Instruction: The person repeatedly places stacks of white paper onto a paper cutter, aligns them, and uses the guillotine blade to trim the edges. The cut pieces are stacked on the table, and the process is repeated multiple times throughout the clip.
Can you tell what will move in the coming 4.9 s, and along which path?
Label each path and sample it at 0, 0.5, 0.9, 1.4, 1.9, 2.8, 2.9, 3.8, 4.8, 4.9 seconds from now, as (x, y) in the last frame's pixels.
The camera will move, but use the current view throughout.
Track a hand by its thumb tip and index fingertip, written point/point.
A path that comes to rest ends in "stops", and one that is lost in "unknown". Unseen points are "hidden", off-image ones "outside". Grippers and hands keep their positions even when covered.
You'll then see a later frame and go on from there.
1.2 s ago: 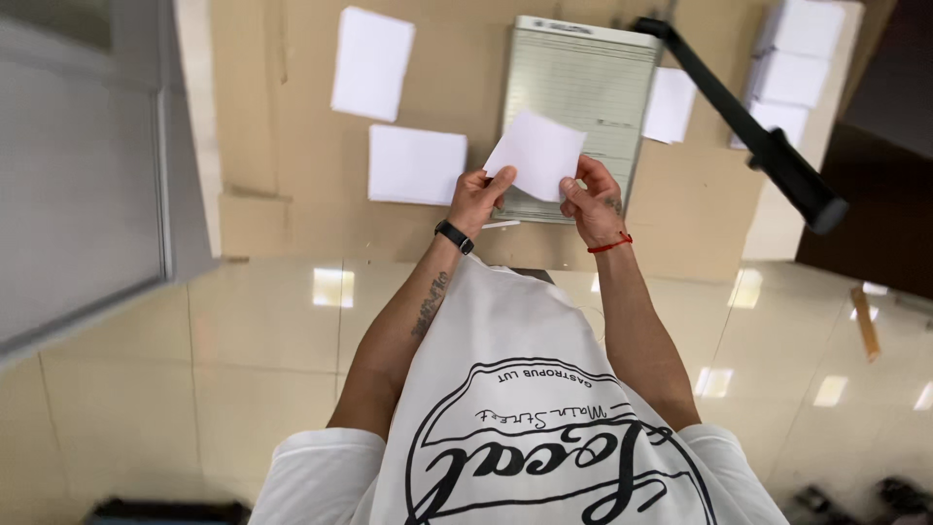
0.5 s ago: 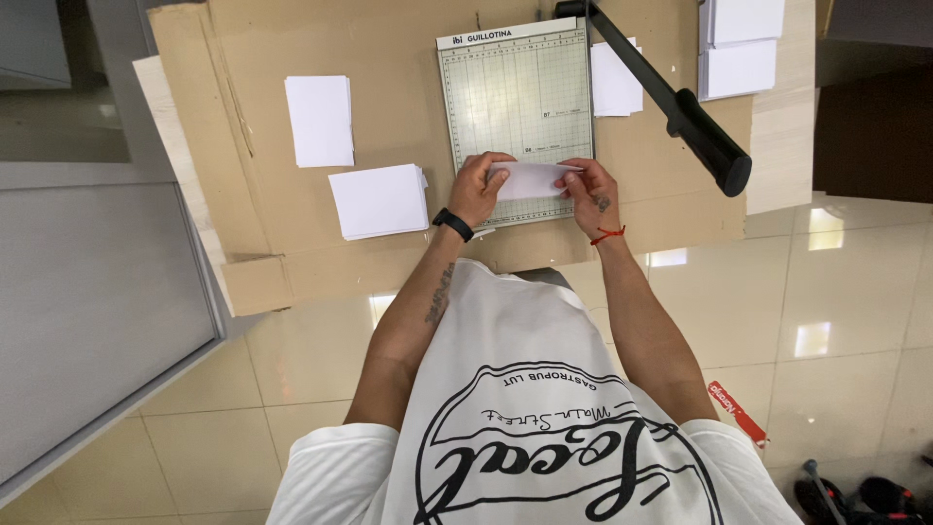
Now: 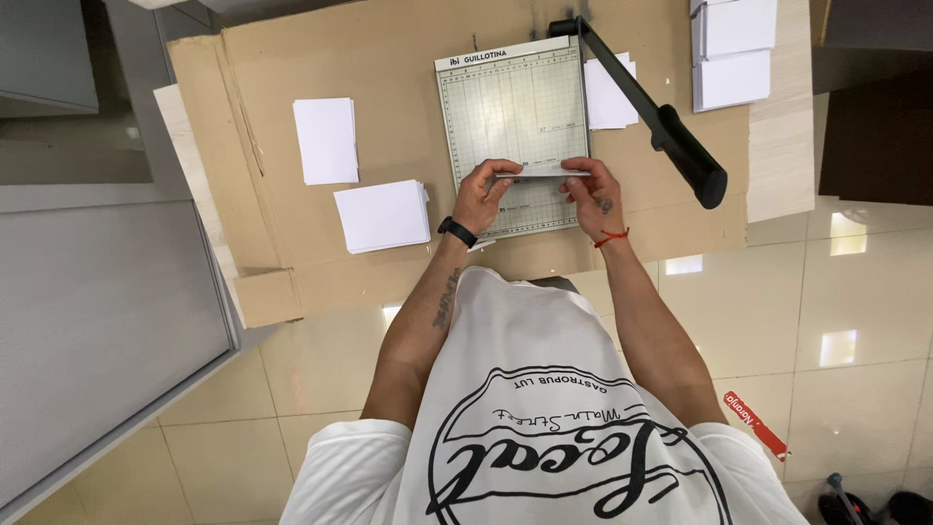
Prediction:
thin stack of white paper sheets: (538, 171) (537, 174) (546, 158) (591, 93) (591, 87) (594, 87) (593, 86) (577, 87) (587, 91) (588, 88)
black guillotine blade arm: (655, 120) (655, 120) (655, 120) (655, 120) (655, 120) (655, 120) (655, 120) (604, 154) (653, 96) (653, 96)
left hand: (508, 174)/(520, 165) (501, 167)/(506, 171) (519, 162)/(516, 149) (558, 104)/(572, 82) (570, 110)/(575, 78) (575, 107)/(580, 77) (574, 109)/(579, 78) (580, 112)/(584, 85) stops
right hand: (571, 175)/(567, 160) (564, 175)/(564, 176) (585, 161)/(585, 161) (630, 104)/(628, 106) (623, 96)/(622, 101) (626, 94)/(623, 101) (626, 95)/(623, 102) (602, 250)/(619, 258) (620, 153)/(613, 134) (603, 134)/(596, 131)

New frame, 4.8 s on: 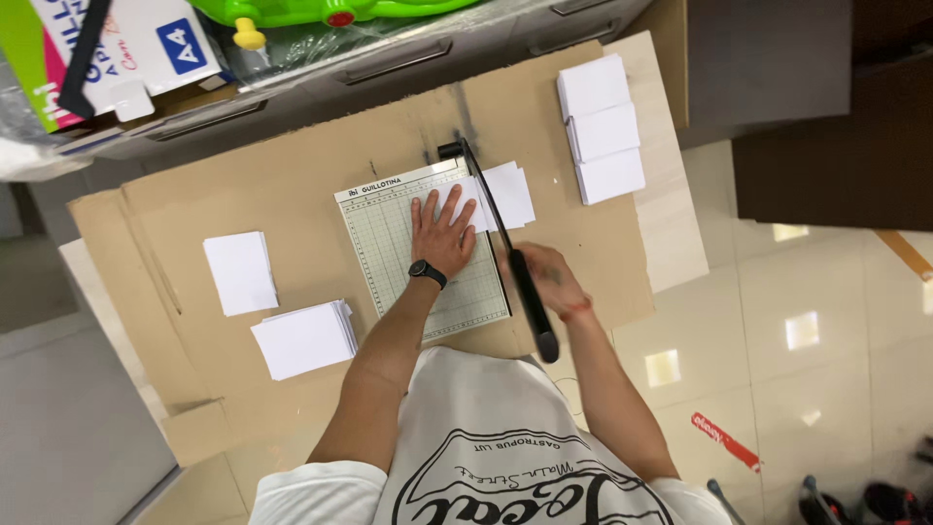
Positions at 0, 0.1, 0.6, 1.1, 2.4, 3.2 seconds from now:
thin stack of white paper sheets: (475, 203) (475, 201) (489, 195) (543, 260) (410, 286) (403, 294)
small pile of cut white paper: (510, 197) (510, 197) (501, 195) (553, 264) (408, 289) (400, 297)
left hand: (473, 223)/(476, 198) (471, 222)/(474, 196) (498, 207)/(502, 173) (543, 270)/(546, 226) (395, 292)/(401, 277) (398, 299)/(400, 284)
right hand: (502, 272)/(497, 250) (497, 237)/(491, 234) (504, 207)/(512, 206) (578, 342)/(578, 354) (416, 290)/(415, 275) (411, 293)/(403, 283)

